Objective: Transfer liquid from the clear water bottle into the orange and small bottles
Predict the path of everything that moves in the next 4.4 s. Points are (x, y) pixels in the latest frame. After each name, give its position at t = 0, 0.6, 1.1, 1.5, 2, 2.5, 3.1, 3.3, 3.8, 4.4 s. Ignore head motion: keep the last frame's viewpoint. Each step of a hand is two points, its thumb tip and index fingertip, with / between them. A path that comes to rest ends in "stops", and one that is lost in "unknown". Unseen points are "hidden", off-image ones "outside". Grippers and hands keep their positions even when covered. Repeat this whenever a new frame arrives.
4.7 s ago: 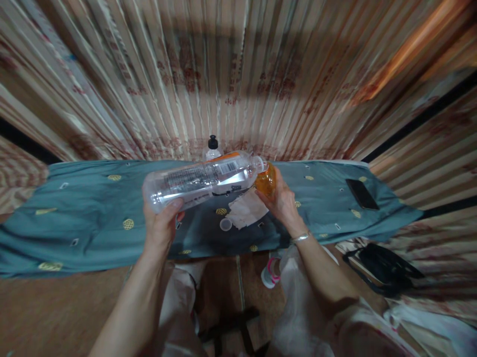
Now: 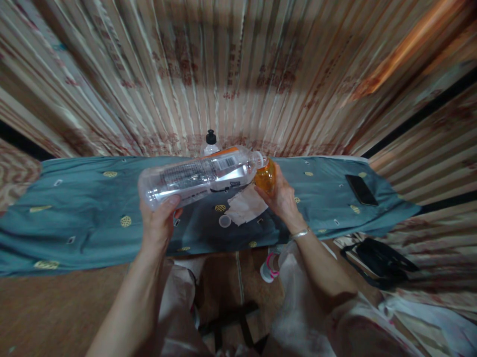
left hand: (182, 194)/(165, 173) (182, 194)/(165, 174) (183, 194)/(164, 173) (183, 194)/(164, 172) (183, 193)/(161, 171) (183, 192)/(164, 172) (181, 195)/(159, 168) stops

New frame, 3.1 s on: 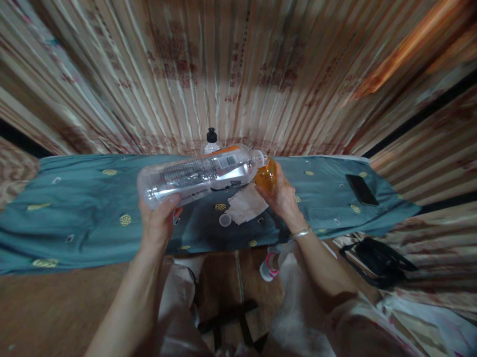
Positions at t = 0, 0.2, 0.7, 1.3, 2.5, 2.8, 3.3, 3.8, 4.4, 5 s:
large clear plastic water bottle: (200, 176) (200, 176) (200, 176) (200, 175) (201, 175) (204, 174) (203, 176) (211, 172) (215, 167) (216, 172)
left hand: (181, 194)/(159, 166) (181, 193)/(158, 165) (181, 194)/(158, 166) (182, 193)/(157, 165) (182, 193)/(162, 170) (182, 193)/(164, 172) (182, 193)/(165, 172) (188, 188)/(177, 176) (194, 176)/(185, 175) (193, 181)/(187, 177)

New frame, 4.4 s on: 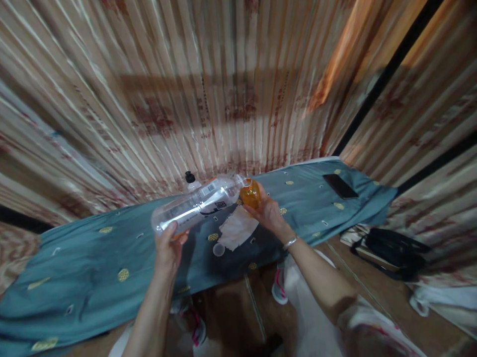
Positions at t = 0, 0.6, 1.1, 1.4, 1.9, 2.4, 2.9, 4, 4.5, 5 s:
large clear plastic water bottle: (198, 205) (199, 209) (211, 198) (211, 197) (199, 204) (190, 207) (185, 210) stops
left hand: (178, 219)/(173, 218) (179, 223)/(175, 219) (190, 214)/(186, 208) (189, 213)/(187, 205) (178, 218)/(176, 217) (170, 223)/(165, 218) (163, 226)/(158, 221) (163, 228)/(153, 217) (162, 229)/(151, 221) (165, 228)/(151, 214)
right hand: (245, 205)/(253, 180) (247, 207)/(260, 183) (250, 203)/(264, 185) (250, 202)/(262, 185) (244, 203)/(259, 179) (240, 206)/(252, 182) stops

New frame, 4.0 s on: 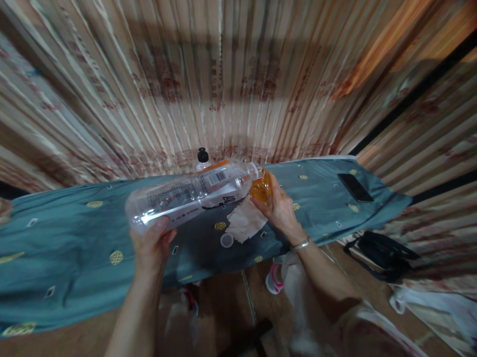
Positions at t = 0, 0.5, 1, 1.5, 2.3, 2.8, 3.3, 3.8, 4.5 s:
left hand: (171, 214)/(156, 198) (170, 215)/(153, 203) (174, 214)/(154, 193) (178, 213)/(153, 188) (177, 213)/(147, 187) (174, 213)/(152, 195) (174, 214)/(152, 196) (174, 214)/(153, 200) (173, 215)/(152, 196)

